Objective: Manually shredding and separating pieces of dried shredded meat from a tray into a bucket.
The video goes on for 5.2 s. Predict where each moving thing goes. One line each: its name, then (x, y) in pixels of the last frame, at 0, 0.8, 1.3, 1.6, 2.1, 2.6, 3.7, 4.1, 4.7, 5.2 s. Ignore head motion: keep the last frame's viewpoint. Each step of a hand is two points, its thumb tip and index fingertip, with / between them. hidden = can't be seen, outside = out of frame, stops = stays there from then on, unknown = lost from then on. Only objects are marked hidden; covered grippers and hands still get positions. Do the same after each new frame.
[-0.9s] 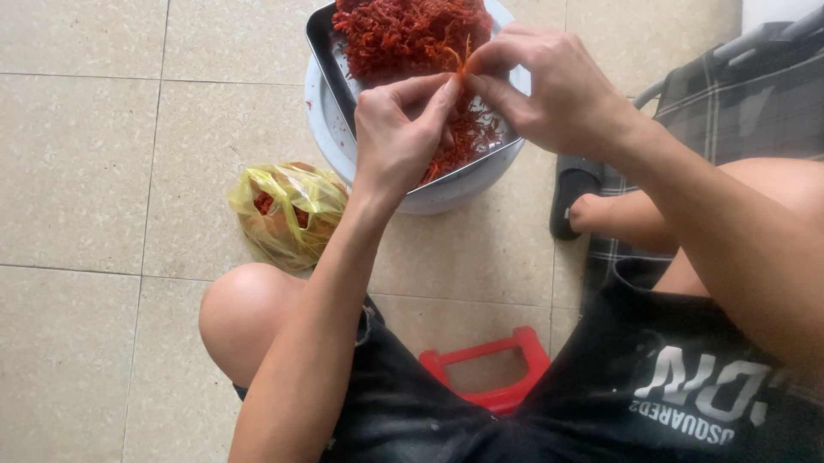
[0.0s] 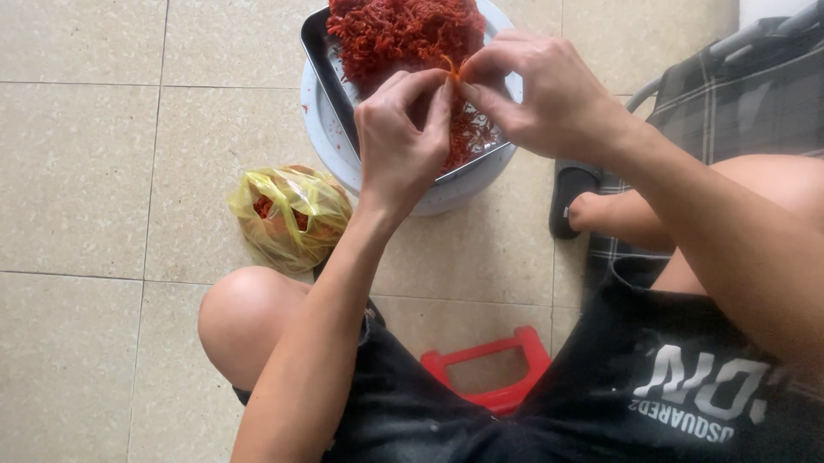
small piece of red dried meat: (455, 73) (451, 75) (452, 76) (456, 99) (463, 93) (458, 69) (456, 76) (455, 70) stops
left hand: (450, 91)/(453, 74) (441, 92)/(445, 77) (423, 87)/(437, 91) (438, 107)/(441, 98) (447, 105)/(448, 61) (419, 63)/(451, 51) (441, 92)/(448, 80) (436, 87)/(450, 82) stops
right hand: (471, 90)/(467, 83) (466, 87)/(465, 79) (483, 76)/(486, 77) (477, 103)/(482, 85) (475, 85)/(471, 89) (481, 56)/(478, 53) (472, 61)/(470, 54) (472, 53)/(463, 58) (466, 82)/(463, 76) (468, 89)/(463, 82)

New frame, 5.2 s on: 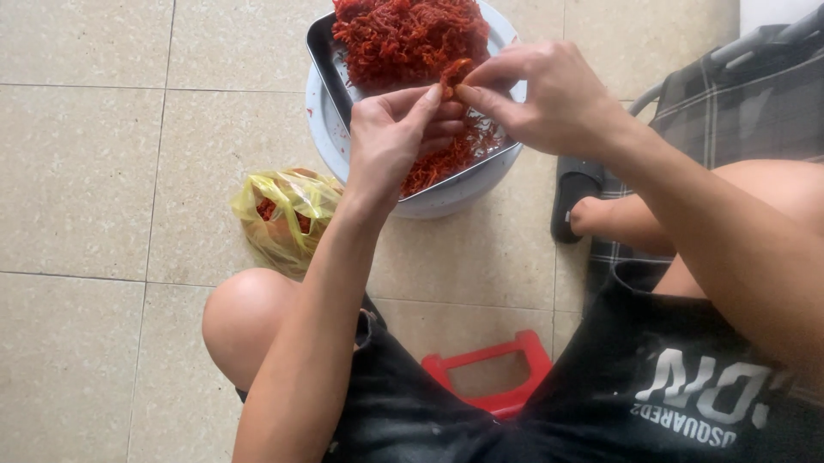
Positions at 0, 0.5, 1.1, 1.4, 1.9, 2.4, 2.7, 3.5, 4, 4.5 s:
small piece of red dried meat: (453, 77) (448, 74) (452, 76) (456, 70) (449, 62) (449, 73) (449, 71) (456, 77) (448, 67) (467, 126)
left hand: (438, 91)/(449, 89) (421, 93)/(429, 95) (456, 100)/(451, 83) (457, 93)/(452, 77) (441, 87)/(423, 37) (439, 81)/(440, 65) (442, 87)/(441, 68) (450, 92)/(452, 78) (425, 81)/(421, 71) (452, 132)/(456, 118)
right hand: (470, 94)/(465, 87) (485, 67)/(481, 66) (463, 85)/(457, 78) (466, 84)/(458, 77) (470, 71)/(461, 66) (467, 82)/(466, 74) (465, 72)/(463, 64) (465, 84)/(464, 78) (484, 65)/(487, 64) (498, 106)/(484, 96)

